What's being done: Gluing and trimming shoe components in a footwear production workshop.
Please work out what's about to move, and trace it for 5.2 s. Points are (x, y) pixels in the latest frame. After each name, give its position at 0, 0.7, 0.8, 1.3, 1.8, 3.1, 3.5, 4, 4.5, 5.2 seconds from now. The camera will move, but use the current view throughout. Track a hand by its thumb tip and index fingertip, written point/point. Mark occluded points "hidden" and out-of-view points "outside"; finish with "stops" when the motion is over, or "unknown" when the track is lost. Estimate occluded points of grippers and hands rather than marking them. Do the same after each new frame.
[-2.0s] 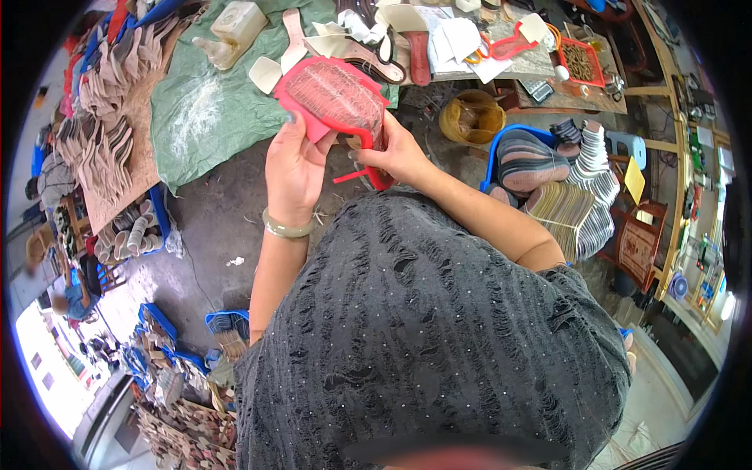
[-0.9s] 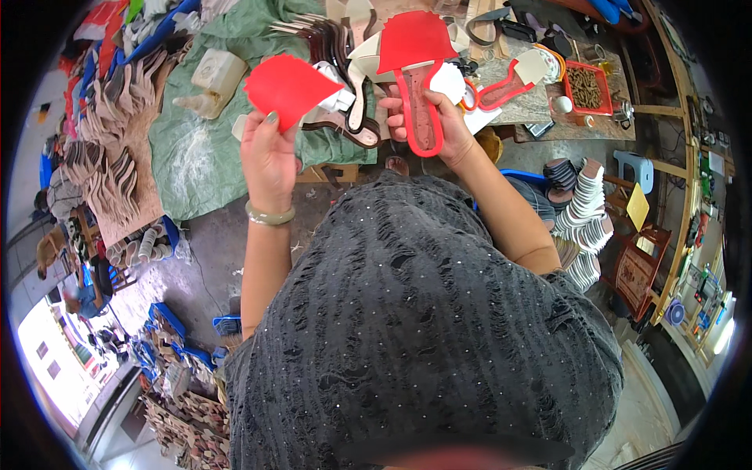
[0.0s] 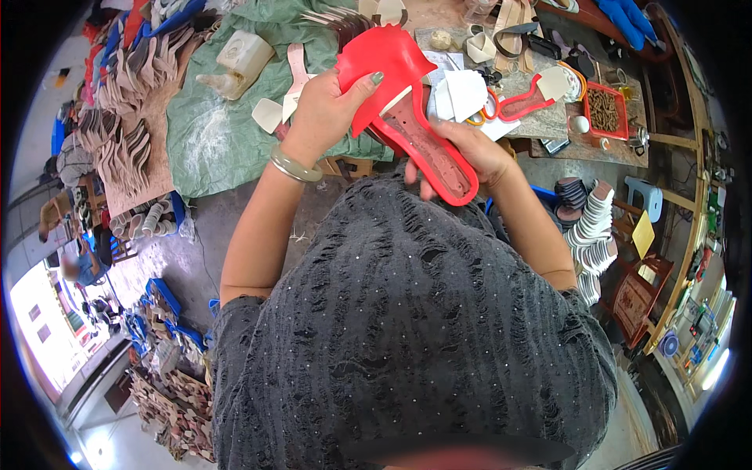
red-edged insole with red toe cover: (409, 127) (411, 142) (415, 143) (403, 120) (468, 78) stops
red leather piece: (378, 70) (393, 87) (395, 91) (376, 78) (394, 99) (288, 203) (322, 194) (310, 135) (352, 121) (401, 114)
clear plastic backing film: hidden hidden hidden hidden hidden (290, 201) (328, 190) (433, 172) (518, 138) (470, 177)
left hand: (377, 80)/(373, 81) (379, 74)/(371, 102) (381, 75)/(371, 105) (358, 77)/(362, 92) (363, 108)/(358, 74) (285, 242)/(282, 213) (316, 234)/(311, 202) (284, 135)/(307, 112) (320, 118)/(348, 98) (380, 102)/(403, 94)
right hand: (434, 121)/(409, 151) (422, 45)/(409, 45) (399, 57)/(395, 56) (429, 152)/(420, 134) (478, 96)/(478, 93) (290, 231)/(290, 218) (319, 216)/(318, 214) (457, 181)/(458, 185) (532, 124)/(530, 128) (487, 168)/(481, 170)

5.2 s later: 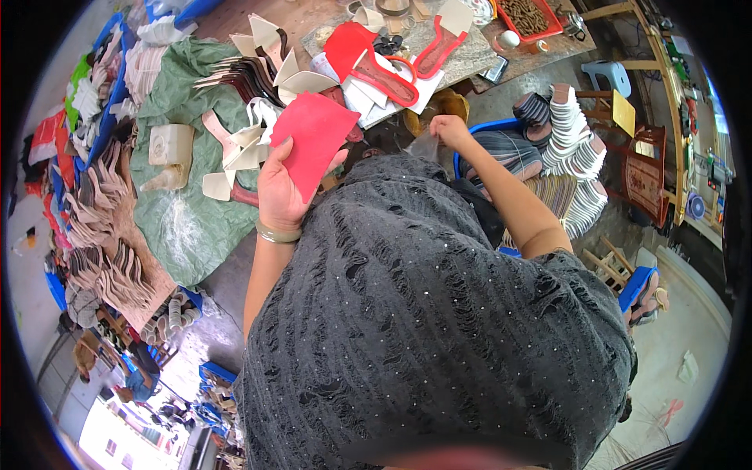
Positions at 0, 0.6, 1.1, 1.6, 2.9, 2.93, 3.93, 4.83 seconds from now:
red leather piece: (313, 137) (328, 149) (308, 154) (298, 136) (286, 164) (286, 163) (289, 163) (210, 285)
red-edged insole with cream toe pad: (443, 41) (443, 41) (440, 36) (424, 62) (306, 176) (306, 174) (295, 206) (237, 334)
clear plastic backing film: (424, 146) (452, 149) hidden hidden hidden hidden hidden hidden
left hand: (287, 139)/(306, 117) (298, 147)/(321, 125) (271, 157)/(300, 131) (253, 135)/(287, 104) (229, 170)/(267, 128) (229, 169)/(266, 128) (236, 190)/(269, 147) (213, 318)/(233, 277)
right hand: (437, 129)/(432, 134) (453, 131)/(449, 106) (422, 40)/(467, 31) (423, 81)/(415, 63) (337, 217)/(313, 182) (336, 216)/(314, 181) (328, 221)/(304, 187) (266, 322)/(268, 315)

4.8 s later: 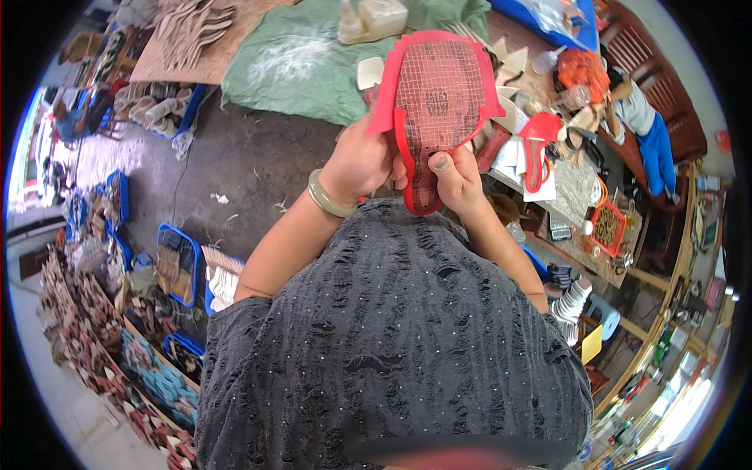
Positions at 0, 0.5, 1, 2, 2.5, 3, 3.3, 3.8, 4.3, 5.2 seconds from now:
red leather piece: (438, 85) (322, 124) (204, 213) (202, 195) (189, 222) (190, 221) (196, 212) (188, 216) (188, 254) (213, 275)
red-edged insole with cream toe pad: (432, 123) (330, 162) (226, 227) (219, 209) (205, 239) (206, 237) (213, 230) (201, 227) (200, 271) (221, 291)
left hand: (376, 95)/(424, 108) (290, 181)/(315, 148) (212, 231)/(217, 198) (201, 221)/(210, 187) (161, 257)/(193, 207) (181, 277)/(211, 224) (202, 266)/(222, 225) (183, 265)/(203, 194) (159, 293)/(212, 220) (168, 263)/(230, 243)
right hand: (434, 155)/(405, 158) (329, 211)/(324, 193) (268, 219)/(260, 193) (228, 190)/(225, 169) (207, 214)/(200, 200) (217, 220)/(210, 196) (220, 214)/(211, 193) (210, 206)/(209, 188) (198, 223)/(184, 214) (204, 245)/(190, 242)

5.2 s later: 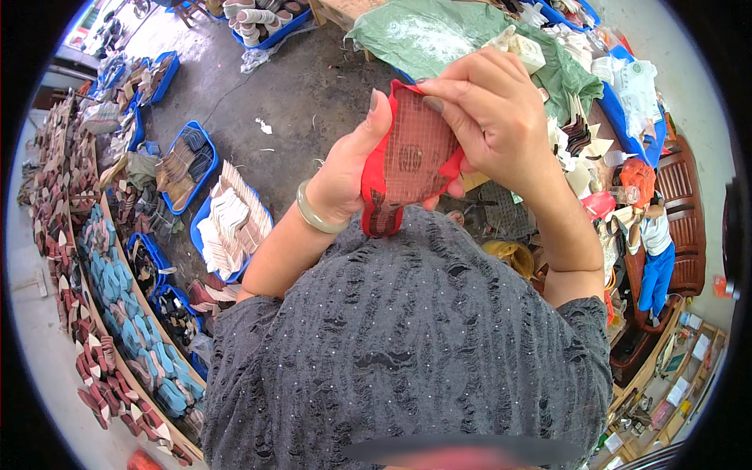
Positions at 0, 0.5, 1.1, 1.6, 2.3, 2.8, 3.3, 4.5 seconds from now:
red leather piece: (414, 139) (417, 132) (410, 146) (414, 141) (412, 164) (418, 163) (417, 108) (409, 134)
red-edged insole with cream toe pad: (405, 162) (413, 155) (406, 170) (418, 164) (406, 188) (413, 185) (416, 136) (402, 160)
left hand: (365, 87)/(456, 124) (370, 94)/(442, 93) (370, 102)/(448, 129) (395, 103)/(451, 113) (385, 105)/(459, 155) (401, 126)/(464, 143) (445, 168)/(411, 65) (444, 201)/(414, 82)
right hand: (439, 103)/(435, 87) (441, 106)/(435, 83) (428, 112)/(422, 91) (435, 109)/(429, 87) (447, 117)/(440, 108) (461, 136)/(445, 118) (439, 134)/(428, 123) (433, 148)/(426, 140)

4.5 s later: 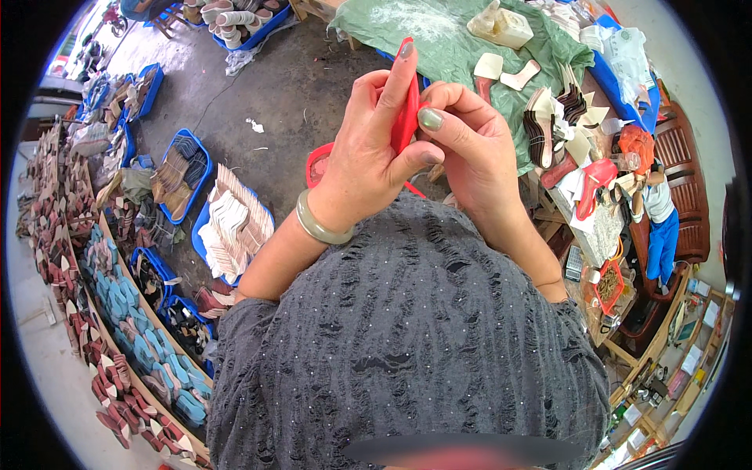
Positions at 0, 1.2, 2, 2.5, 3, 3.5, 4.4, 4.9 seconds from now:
red leather piece: (407, 103) (406, 102) (407, 100) (408, 103) (411, 107) (433, 108) (415, 94) (456, 102)
red-edged insole with cream toe pad: (402, 132) (400, 129) (403, 127) (403, 130) (413, 130) (434, 128) (420, 118) (459, 129)
left hand: (450, 170)/(406, 51) (444, 163)/(408, 53) (438, 159)/(403, 52) (440, 152)/(404, 58) (389, 134)/(412, 63) (373, 79)/(422, 109) (420, 99)/(418, 50) (455, 97)/(453, 66)
right hand: (433, 116)/(425, 109) (430, 110)/(423, 108) (430, 114)/(418, 112) (422, 120)/(416, 119) (454, 128)/(471, 99) (453, 143)/(450, 108) (476, 100)/(483, 66) (483, 75)/(467, 51)

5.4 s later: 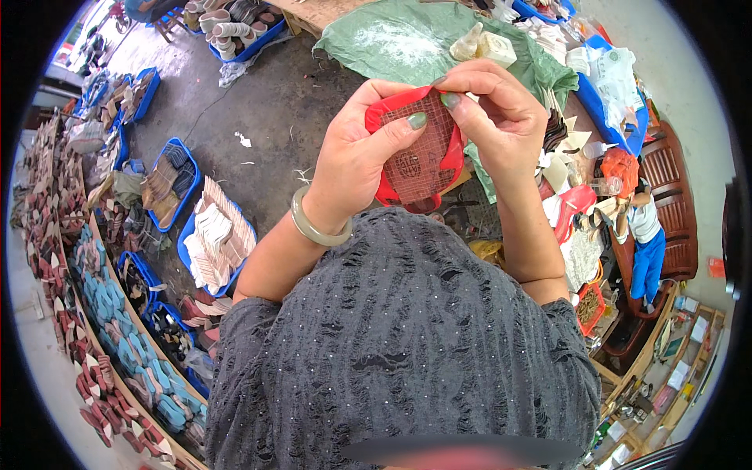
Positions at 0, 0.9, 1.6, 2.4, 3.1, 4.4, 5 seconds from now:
red leather piece: (416, 134) (435, 89) (455, 88) (444, 71) (454, 95) (463, 112) (465, 105)
red-edged insole with cream toe pad: (416, 159) (438, 113) (460, 113) (449, 99) (466, 125) (473, 144) (473, 138)
left hand: (413, 116)/(415, 93) (441, 80)/(440, 49) (456, 91)/(471, 66) (447, 83)/(446, 55) (455, 105)/(445, 70) (471, 129)/(461, 94) (464, 118)/(460, 84)
right hand: (457, 98)/(445, 85) (477, 68)/(466, 51) (495, 85)/(496, 68) (495, 108)/(496, 87) (498, 107)/(499, 84) (504, 116)/(518, 105) (507, 109)/(520, 98)

